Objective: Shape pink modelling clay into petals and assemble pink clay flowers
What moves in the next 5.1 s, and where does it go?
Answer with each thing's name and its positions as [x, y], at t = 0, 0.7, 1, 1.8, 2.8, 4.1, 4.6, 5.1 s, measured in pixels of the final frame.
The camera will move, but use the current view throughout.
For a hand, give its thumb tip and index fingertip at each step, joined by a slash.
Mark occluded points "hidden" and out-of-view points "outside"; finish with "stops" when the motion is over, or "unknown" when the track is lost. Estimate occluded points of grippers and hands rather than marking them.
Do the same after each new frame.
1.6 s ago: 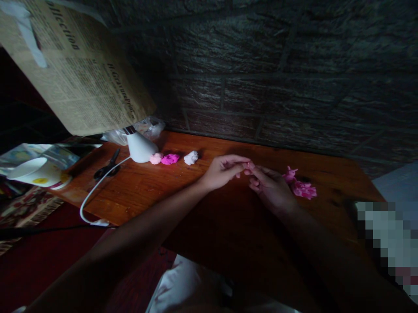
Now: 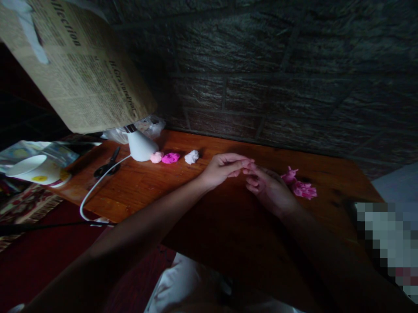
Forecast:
small pink clay petal piece: [251, 164] [246, 163] [245, 155] [242, 153] [248, 162] [228, 143] [237, 150] [246, 161]
left hand: [251, 164]/[252, 163] [245, 155]/[246, 154] [244, 157]/[244, 151] [243, 155]/[244, 152] [250, 165]/[250, 165] [230, 142]/[229, 144] [237, 150]/[237, 147] [248, 162]/[249, 162]
right hand: [249, 165]/[245, 168] [249, 165]/[247, 169] [249, 164]/[245, 167] [247, 166]/[244, 170] [247, 170]/[246, 168] [246, 167]/[245, 167] [240, 170]/[237, 167] [245, 165]/[240, 170]

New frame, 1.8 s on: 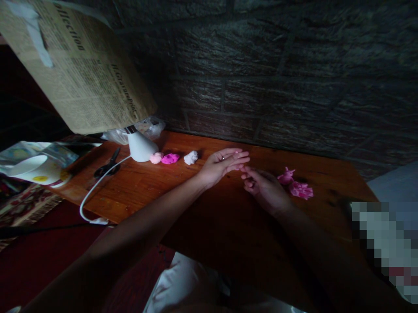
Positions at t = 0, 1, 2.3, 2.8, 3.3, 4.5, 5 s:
small pink clay petal piece: [240, 154] [246, 162] [226, 144] [235, 150] [244, 161] [245, 164] [245, 165]
left hand: [241, 156]/[243, 153] [247, 166]/[248, 165] [229, 143]/[228, 145] [235, 151]/[235, 148] [246, 163]/[247, 162] [245, 165]/[245, 165] [248, 165]/[246, 168]

